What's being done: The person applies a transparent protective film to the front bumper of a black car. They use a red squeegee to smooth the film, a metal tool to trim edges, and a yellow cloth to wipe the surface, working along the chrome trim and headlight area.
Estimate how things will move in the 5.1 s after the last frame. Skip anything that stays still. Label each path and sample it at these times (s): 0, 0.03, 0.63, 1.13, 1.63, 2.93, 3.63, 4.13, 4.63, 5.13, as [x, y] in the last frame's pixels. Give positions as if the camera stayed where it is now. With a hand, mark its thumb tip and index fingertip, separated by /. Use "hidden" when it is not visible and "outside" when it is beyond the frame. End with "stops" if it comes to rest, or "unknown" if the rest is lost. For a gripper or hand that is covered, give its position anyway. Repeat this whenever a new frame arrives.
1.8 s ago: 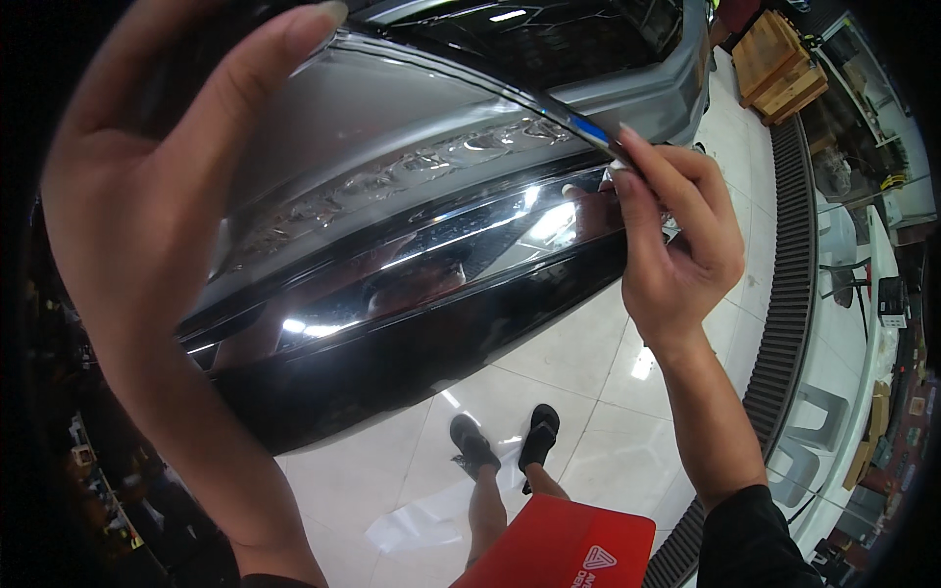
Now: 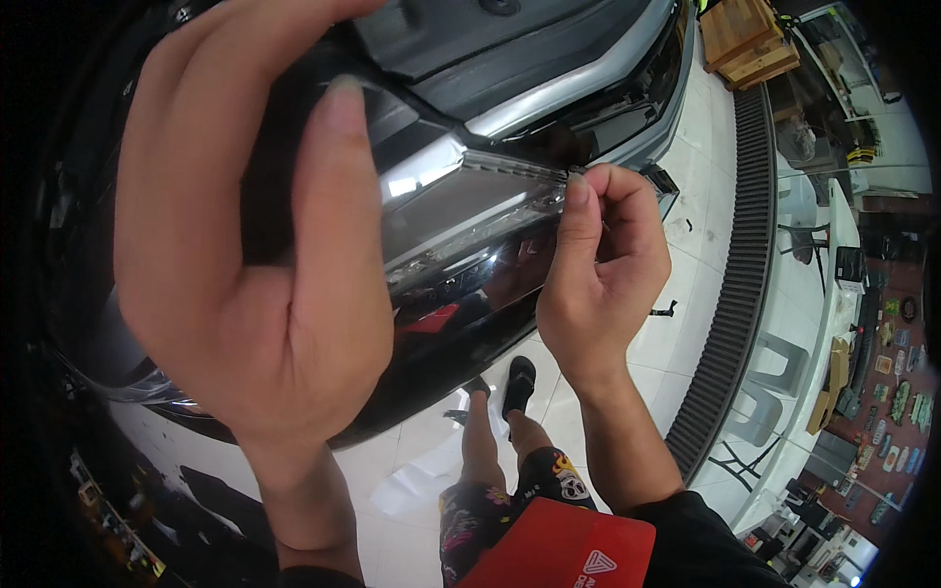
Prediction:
slim metal utility knife: hidden hidden hidden hidden outside outside outside outside outside [384, 138]
thin dark strip of excess film: [570, 172] [570, 171] [567, 170] [576, 177] [565, 181] [489, 160] [513, 225] [528, 212] [503, 199] [467, 226]
left hand: [324, 101]/[368, 5] [324, 101]/[366, 6] [500, 268]/[522, 220] [551, 197]/[552, 169] [543, 194]/[543, 183] [455, 199]/[419, 186] [506, 232]/[496, 195] [508, 201]/[505, 177] [497, 196]/[485, 176] [467, 236]/[450, 229]
right hand: [572, 185]/[570, 183] [571, 186]/[569, 183] [566, 186]/[567, 182] [602, 179]/[586, 171] [577, 154]/[596, 147] [550, 138]/[572, 135] outside outside outside unknown

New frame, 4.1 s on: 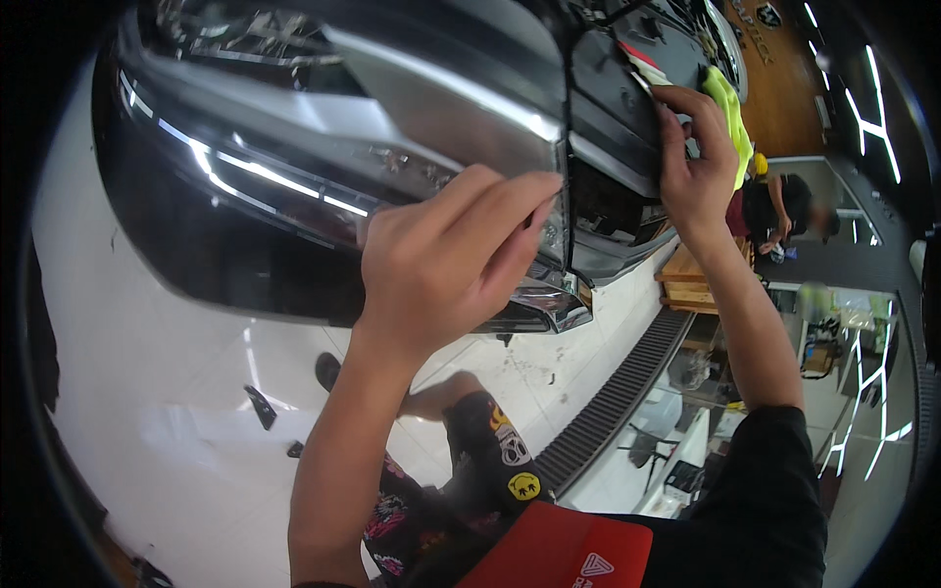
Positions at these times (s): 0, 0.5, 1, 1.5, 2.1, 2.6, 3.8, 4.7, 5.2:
slim metal utility knife: [641, 81] [691, 111] [589, 82] [606, 99] [564, 119] [565, 120] [563, 112] [655, 84] [666, 114]
thin dark strip of excess film: [532, 220] [529, 196] [501, 188] [532, 179] hidden hidden hidden hidden hidden
left hand: [521, 206]/[545, 185] [525, 193]/[539, 172] [488, 197]/[494, 178] [498, 193]/[513, 170] [501, 198]/[510, 179] [505, 199]/[512, 179] [508, 230]/[518, 218] [665, 304]/[653, 323] outside
right hand: [665, 113]/[660, 95] [711, 115]/[700, 103] outside/[592, 27] [657, 15]/[604, 40] [633, 35]/[578, 45] [620, 38]/[574, 48] [628, 58]/[570, 52] [682, 96]/[663, 76] [725, 146]/[731, 106]

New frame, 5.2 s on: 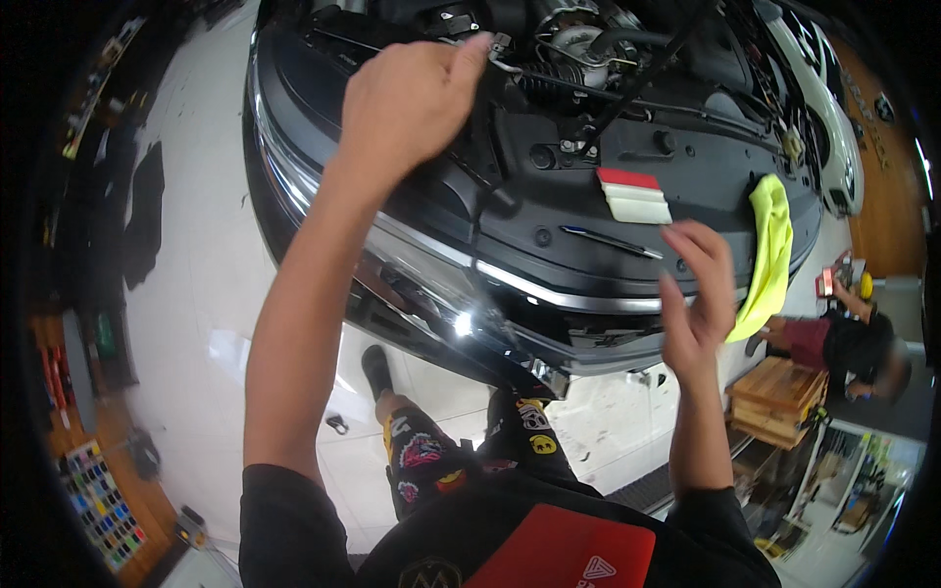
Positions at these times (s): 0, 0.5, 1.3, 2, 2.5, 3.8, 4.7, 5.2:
red squeegee card: [566, 551] [467, 426] [505, 345] [497, 347] [507, 334] [490, 326] [437, 374] [386, 472]
left hand: [494, 50]/[439, 85] [465, 33]/[464, 14] [465, 11]/[478, 0] [465, 18]/[475, 7] [471, 23]/[480, 12] [472, 47]/[478, 32] [479, 36]/[476, 38] [456, 28]/[447, 42]
right hand: [654, 276]/[659, 238] [463, 412]/[467, 400] [495, 341]/[501, 344] [483, 346]/[490, 347] [493, 335]/[500, 333] [479, 327]/[487, 321] [408, 369]/[425, 363] [402, 506]/[407, 487]

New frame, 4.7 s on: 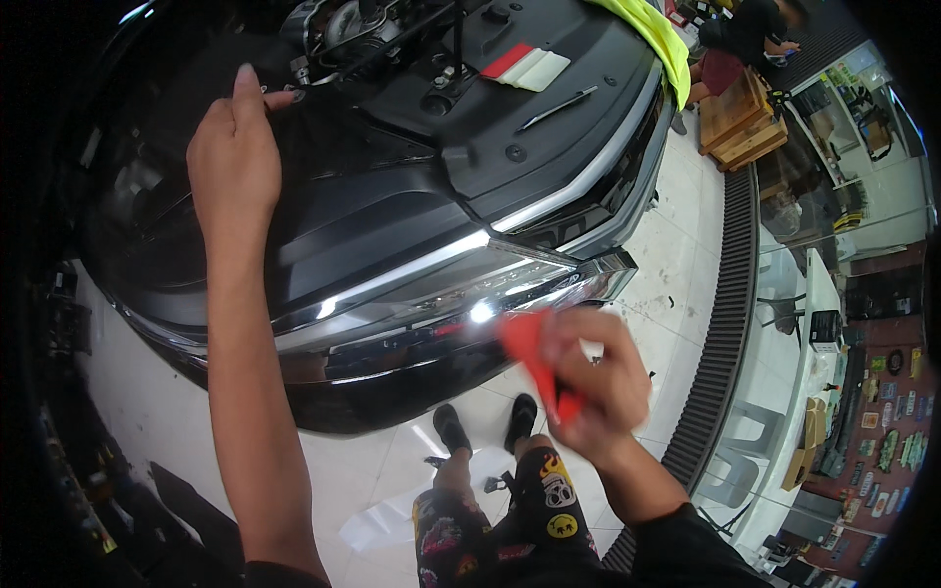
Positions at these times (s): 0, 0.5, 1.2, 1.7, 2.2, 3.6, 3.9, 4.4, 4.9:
slim metal utility knife: [559, 107] [559, 107] [559, 107] [559, 107] [539, 120] [576, 270] [585, 270] [588, 284] [584, 288]
red squeegee card: [538, 362] [600, 481] [682, 439] [760, 462] stops
left hand: [268, 78]/[266, 91] [243, 92]/[246, 119] [247, 118]/[238, 118] [243, 112]/[241, 122] [344, 188]/[332, 181] [478, 259]/[439, 277] [479, 263]/[436, 275] [478, 253]/[439, 273] [481, 261]/[434, 276]
right hand: [522, 382]/[537, 357] [692, 471]/[693, 449] [712, 389]/[729, 366] [686, 309]/[678, 294] [559, 124]/[548, 113] [589, 283]/[576, 266] [604, 285]/[592, 269] [602, 294]/[589, 278] [601, 299]/[588, 283]

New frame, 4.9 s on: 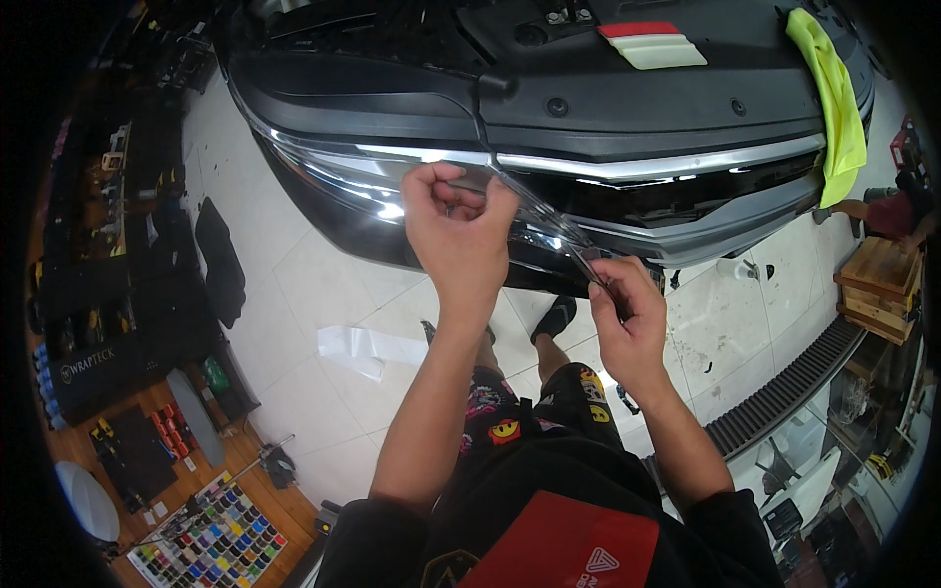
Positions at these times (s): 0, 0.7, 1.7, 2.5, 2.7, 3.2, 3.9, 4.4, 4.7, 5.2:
slim metal utility knife: [588, 270] [585, 275] [558, 267] [511, 236] [510, 235] [509, 226] stops
left hand: [502, 182]/[457, 170] [493, 183]/[490, 166] [498, 182]/[493, 162] [477, 186]/[490, 155] [478, 186]/[491, 154] [479, 182]/[496, 156] [472, 169]/[486, 150] [475, 176]/[491, 156] [473, 176]/[489, 156] [485, 175]/[503, 158]
right hand: [596, 292]/[593, 269] [594, 299]/[590, 273] [552, 294]/[561, 258] [517, 257]/[519, 218] [518, 253]/[519, 214] [510, 248]/[518, 209] stops

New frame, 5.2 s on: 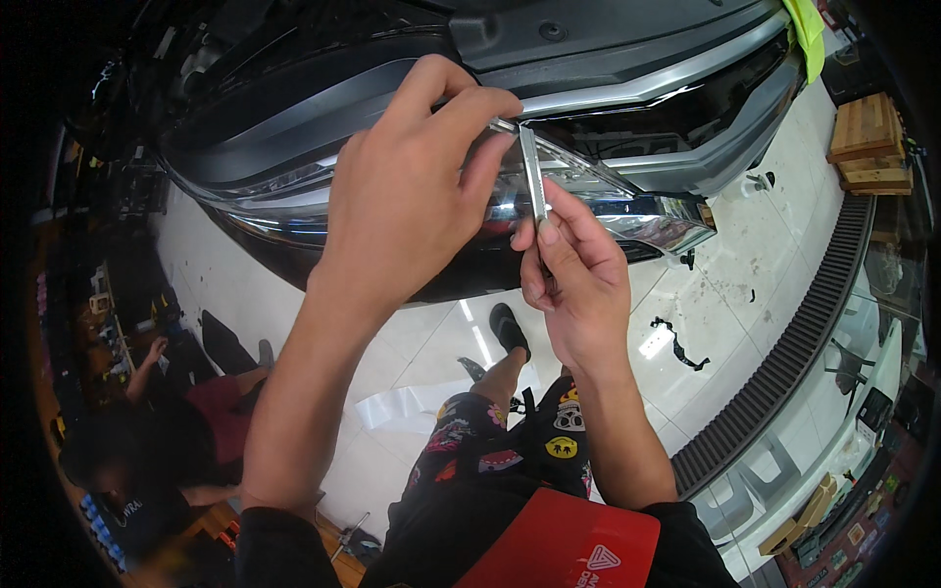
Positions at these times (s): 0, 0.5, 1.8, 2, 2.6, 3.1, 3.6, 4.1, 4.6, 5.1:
slim metal utility knife: [537, 194] [540, 196] [662, 130] [635, 118] [597, 194] [587, 201] [577, 208] [575, 213] [574, 232] [539, 225]
left hand: [491, 144]/[507, 114] [497, 133]/[516, 112] [490, 121]/[516, 108] [487, 119]/[512, 108] [491, 128]/[488, 107] [491, 140]/[494, 115] [475, 139]/[485, 113] [481, 136]/[487, 124] [469, 164]/[486, 127] [471, 141]/[482, 117]
right hand: [548, 227]/[534, 180] [564, 228]/[539, 181] [622, 152]/[637, 156] [607, 135]/[617, 132] [646, 168]/[561, 124] [623, 176]/[542, 129] [622, 179]/[535, 131] [618, 187]/[533, 132] [610, 211]/[542, 137] [551, 267]/[523, 239]

